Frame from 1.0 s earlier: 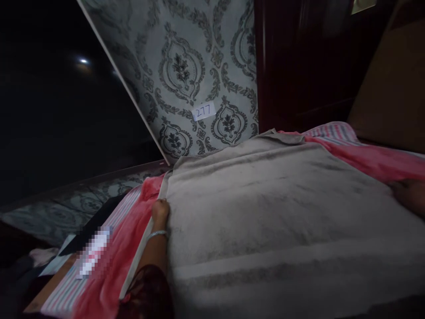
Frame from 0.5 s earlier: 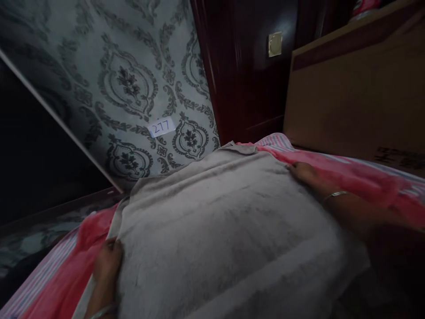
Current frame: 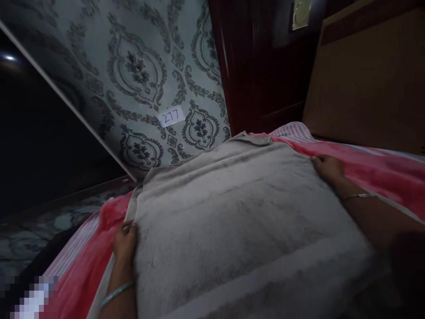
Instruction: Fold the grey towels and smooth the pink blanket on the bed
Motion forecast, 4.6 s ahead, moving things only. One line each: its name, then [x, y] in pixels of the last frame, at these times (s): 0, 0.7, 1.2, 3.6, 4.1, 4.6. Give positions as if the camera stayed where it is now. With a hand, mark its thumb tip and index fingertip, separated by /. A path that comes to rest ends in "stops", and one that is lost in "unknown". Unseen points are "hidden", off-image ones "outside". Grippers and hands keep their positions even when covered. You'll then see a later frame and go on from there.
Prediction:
grey towel: [236, 222] [232, 223] [235, 225] [231, 228] [221, 204] [224, 200]
right hand: [311, 158]/[314, 160] [283, 164]/[282, 157] [275, 171]/[272, 165] [330, 177]/[333, 179] [260, 156]/[255, 147] [248, 154]/[248, 146]

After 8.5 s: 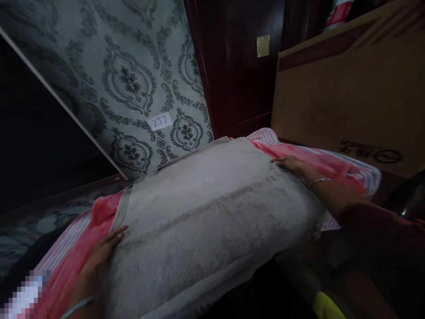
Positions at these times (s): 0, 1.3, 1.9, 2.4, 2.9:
grey towel: [209, 213] [225, 208] [225, 208] [210, 213] [215, 212]
left hand: [121, 233]/[124, 227] [116, 236]/[119, 230] [120, 240]/[122, 238] [125, 232]/[122, 230] [152, 226]/[154, 220]
right hand: [277, 164]/[273, 162] [284, 158]/[281, 159] [283, 169]/[280, 168] [282, 168]/[278, 166] [264, 175]/[257, 173]

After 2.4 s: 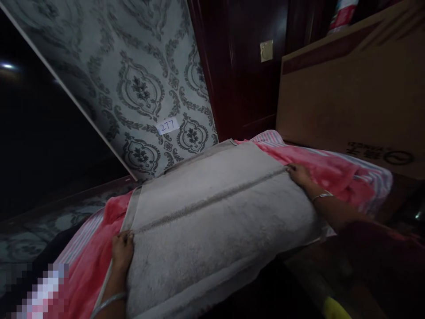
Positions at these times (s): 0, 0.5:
left hand: [135, 230]/[133, 228] [160, 225]/[162, 219]
right hand: [288, 170]/[284, 168] [269, 176]/[262, 175]

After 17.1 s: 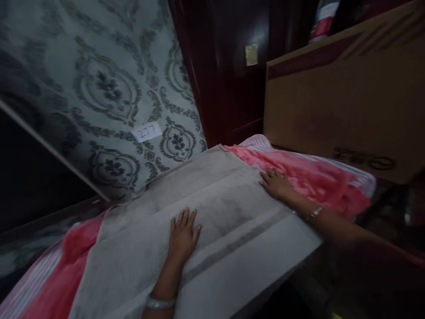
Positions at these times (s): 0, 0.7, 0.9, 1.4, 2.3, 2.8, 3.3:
grey towel: [199, 230] [209, 226] [206, 226] [205, 234] [211, 234] [208, 229] [208, 223]
left hand: [198, 224]/[196, 210] [128, 242]/[128, 231] [121, 240]/[120, 231] [163, 237]/[160, 223] [167, 241]/[166, 228] [188, 202]/[187, 200] [191, 194]/[192, 197]
right hand: [257, 181]/[255, 173] [236, 208]/[227, 192] [238, 204]/[232, 188] [219, 213]/[217, 201] [243, 196]/[240, 187] [227, 184]/[224, 180] [225, 179]/[224, 179]

